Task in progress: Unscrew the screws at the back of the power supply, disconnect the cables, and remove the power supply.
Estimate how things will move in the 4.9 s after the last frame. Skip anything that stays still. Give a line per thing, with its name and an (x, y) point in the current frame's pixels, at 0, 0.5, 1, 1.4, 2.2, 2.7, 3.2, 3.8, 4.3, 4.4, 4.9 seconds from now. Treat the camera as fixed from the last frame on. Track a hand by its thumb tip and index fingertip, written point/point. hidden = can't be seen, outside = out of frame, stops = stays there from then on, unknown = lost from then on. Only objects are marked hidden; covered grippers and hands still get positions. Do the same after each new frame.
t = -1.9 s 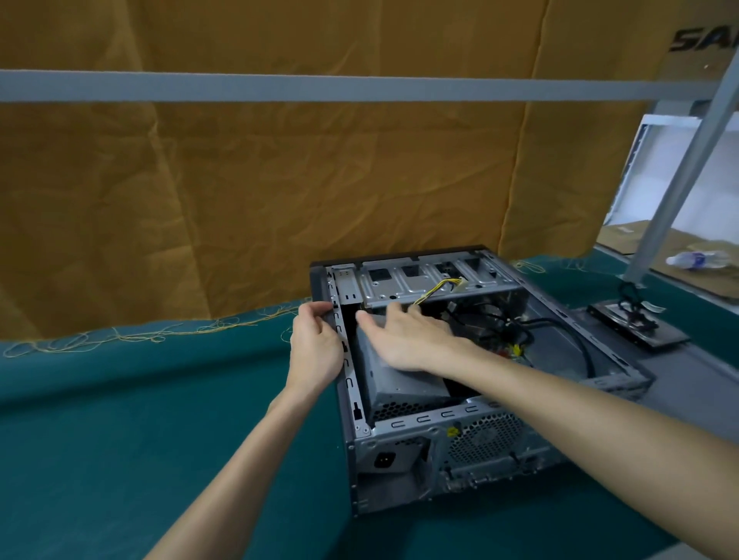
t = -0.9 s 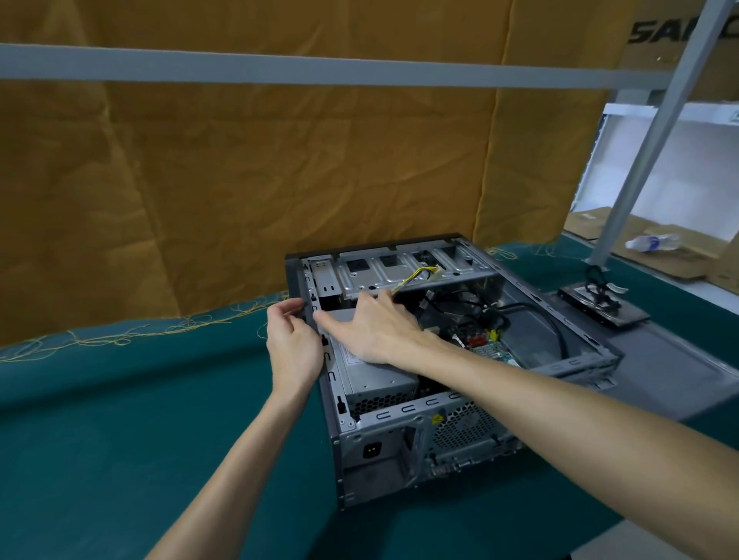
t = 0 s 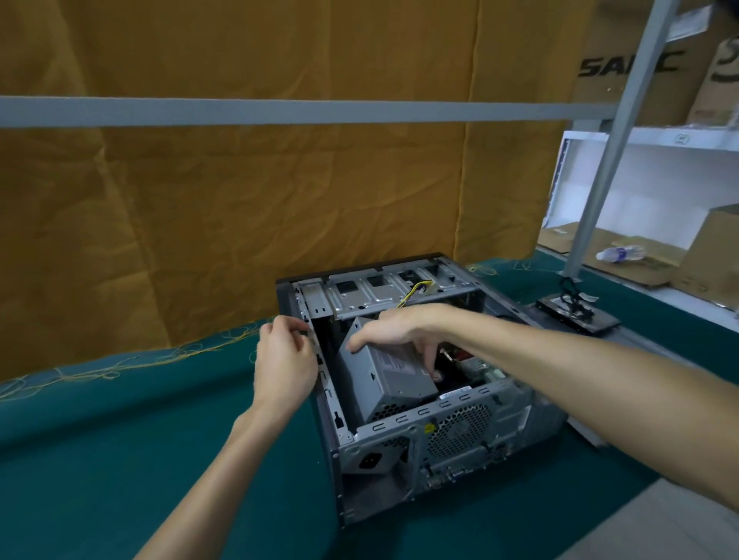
gray power supply: (386, 371) (436, 278) (543, 231) (554, 234) (560, 261) (549, 285) (548, 279) (550, 274) (547, 295) stops
gray and white screwdriver: hidden hidden (558, 346) (558, 346) (594, 357) (660, 389) (654, 387) stops
left hand: (296, 331)/(309, 327) (406, 266)/(405, 280) (544, 222)/(499, 178) (567, 234)/(539, 174) (565, 262)/(529, 221) (553, 282)/(518, 246) (555, 277)/(528, 237) (558, 269)/(529, 230) (558, 288)/(524, 257) (555, 291)/(520, 260) (553, 292)/(514, 262)
right hand: (344, 349)/(371, 335) (468, 220)/(469, 238) (595, 195)/(569, 204) (580, 231)/(580, 214) (593, 367)/(606, 366) (631, 379)/(646, 380) (564, 268)/(555, 265) (581, 245)/(579, 245) (572, 284)/(573, 273) (569, 283)/(569, 276) (568, 288)/(561, 294)

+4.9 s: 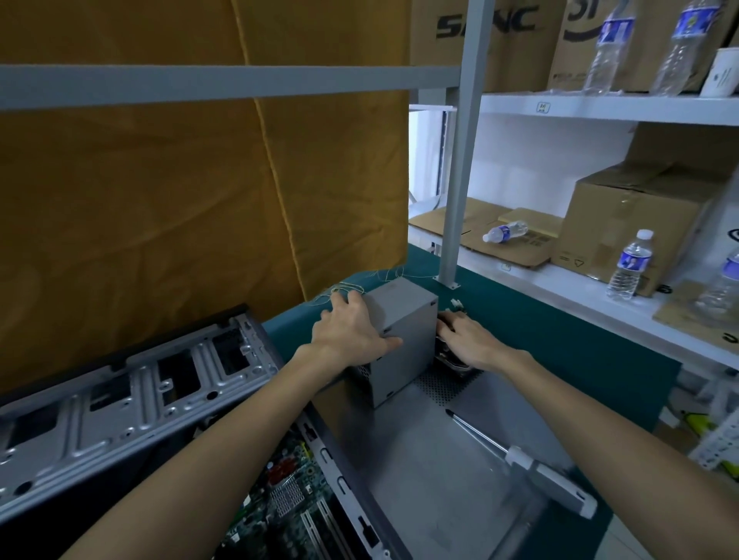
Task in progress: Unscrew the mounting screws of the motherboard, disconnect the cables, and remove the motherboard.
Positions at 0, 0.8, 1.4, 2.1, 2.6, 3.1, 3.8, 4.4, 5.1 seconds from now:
gray power supply: (397, 337) (379, 342) stops
open computer case: (202, 456) (202, 456) (204, 515) outside outside outside outside stops
gray and white screwdriver: (530, 465) (492, 449) (314, 499) (236, 520) (213, 496) (179, 460) (92, 479) (135, 466) (32, 525)
left hand: (402, 342)/(356, 298) (352, 391)/(351, 371) (117, 475)/(177, 395) outside outside/(34, 477) outside/(12, 475) (65, 514)/(51, 522) (67, 497)/(97, 464) (133, 523)/(124, 513)
right hand: (432, 317)/(430, 318) (500, 451)/(502, 439) (297, 476)/(345, 456) (253, 500)/(258, 487) (240, 476)/(261, 483) (209, 459)/(208, 413) (108, 454)/(138, 410) (127, 409)/(163, 381) (22, 510)/(49, 468)

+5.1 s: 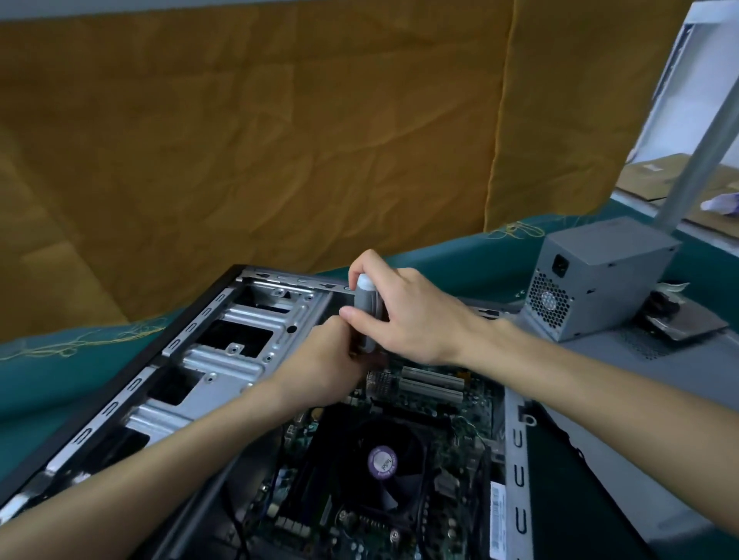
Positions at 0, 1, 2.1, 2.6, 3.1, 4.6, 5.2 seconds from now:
gray and white screwdriver: (366, 314) (365, 324) (349, 332) (363, 327) (365, 347) (364, 344) (358, 329)
left hand: (381, 352)/(376, 342) (376, 355)/(370, 343) (384, 415)/(355, 425) (387, 411)/(360, 381) (387, 414)/(362, 390) (341, 370)/(339, 327) (340, 371)/(343, 332)
right hand: (343, 308)/(358, 287) (343, 318)/(358, 297) (350, 327)/(330, 318) (345, 351)/(338, 314) (340, 327)/(353, 304) (333, 328)/(340, 300) (339, 348)/(339, 313)

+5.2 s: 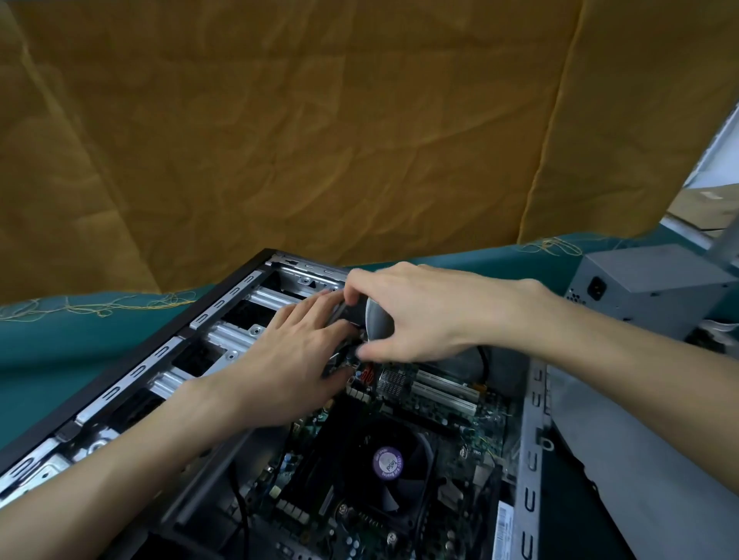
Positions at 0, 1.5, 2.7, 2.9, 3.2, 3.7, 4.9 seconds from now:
open computer case: (306, 427) (306, 427) (306, 427) (306, 427) (306, 427) (306, 427) (334, 386)
gray and white screwdriver: (379, 326) (394, 329) (441, 308) (477, 256) (490, 280) (471, 263) (543, 318)
left hand: (356, 365)/(363, 327) (357, 349)/(379, 319) (377, 394)/(376, 370) (376, 393)/(372, 374) (415, 354)/(412, 360) (432, 288)/(445, 288) (465, 306)/(473, 297)
right hand: (358, 342)/(362, 308) (392, 342)/(368, 308) (431, 314)/(434, 291) (485, 236)/(491, 237) (488, 282)/(461, 276) (432, 284)/(435, 289) (536, 326)/(537, 340)

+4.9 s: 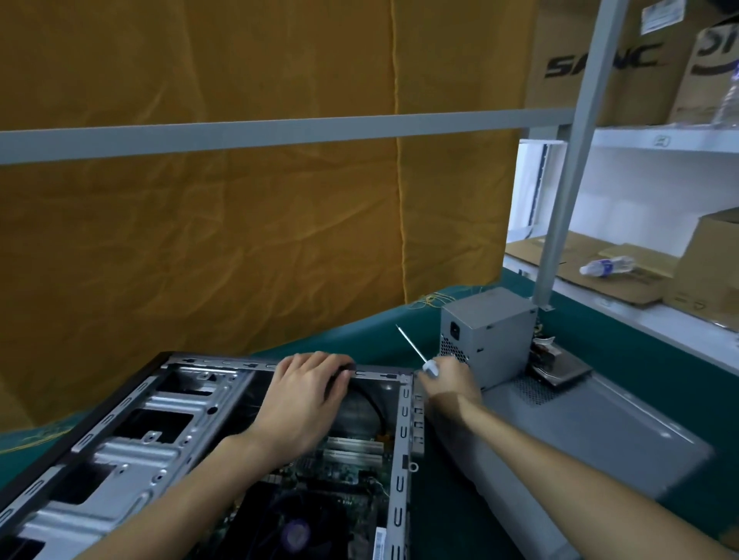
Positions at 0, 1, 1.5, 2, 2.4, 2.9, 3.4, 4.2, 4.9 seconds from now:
open computer case: (237, 473) (228, 515) (225, 512) (233, 541) (222, 532) (204, 514) stops
gray and white screwdriver: (426, 363) (390, 366) (339, 348) (321, 361) (291, 365) (262, 384) (278, 341) (255, 370) (254, 369)
left hand: (347, 368)/(356, 358) (278, 374)/(287, 361) (223, 370)/(233, 359) (207, 391)/(206, 385) (188, 390)/(173, 405) (220, 366)/(235, 352) (275, 399)/(256, 417) (250, 441)/(281, 415) (258, 445)/(282, 416)
right hand: (423, 371)/(426, 383) (397, 377)/(403, 377) (347, 355)/(349, 352) (332, 365)/(338, 350) (309, 369)/(305, 353) (246, 408)/(257, 395) (263, 321)/(281, 324) (238, 364)/(255, 359) (236, 365)/(256, 357)

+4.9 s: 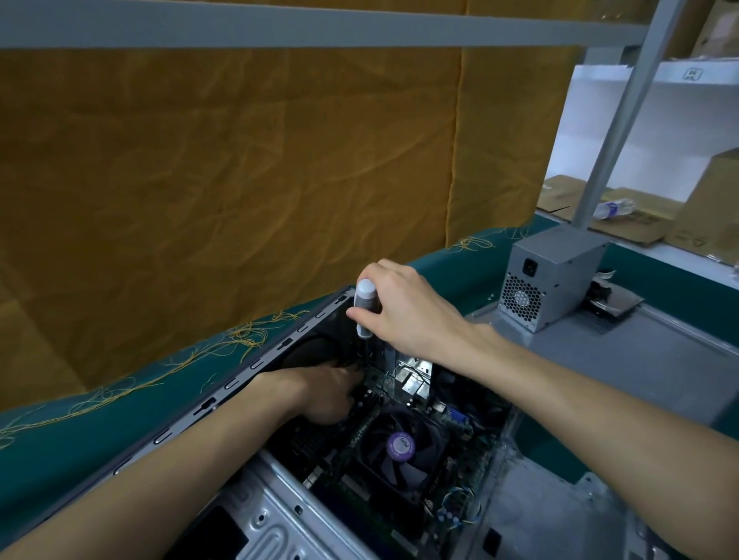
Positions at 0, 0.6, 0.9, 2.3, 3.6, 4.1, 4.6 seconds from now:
gray and white screwdriver: (365, 312) (351, 326) (367, 323) (379, 328) (378, 329) (372, 320) (377, 333)
left hand: (354, 390)/(363, 362) (357, 393)/(363, 375) (358, 374)/(355, 377) (368, 368)/(367, 366) (362, 363)/(361, 362) (366, 358)/(366, 351) (362, 362)/(361, 362)
right hand: (345, 308)/(364, 299) (349, 339)/(341, 315) (368, 330)/(357, 306) (383, 328)/(370, 302) (385, 331)/(370, 307) (351, 325)/(379, 303) (383, 340)/(366, 306)

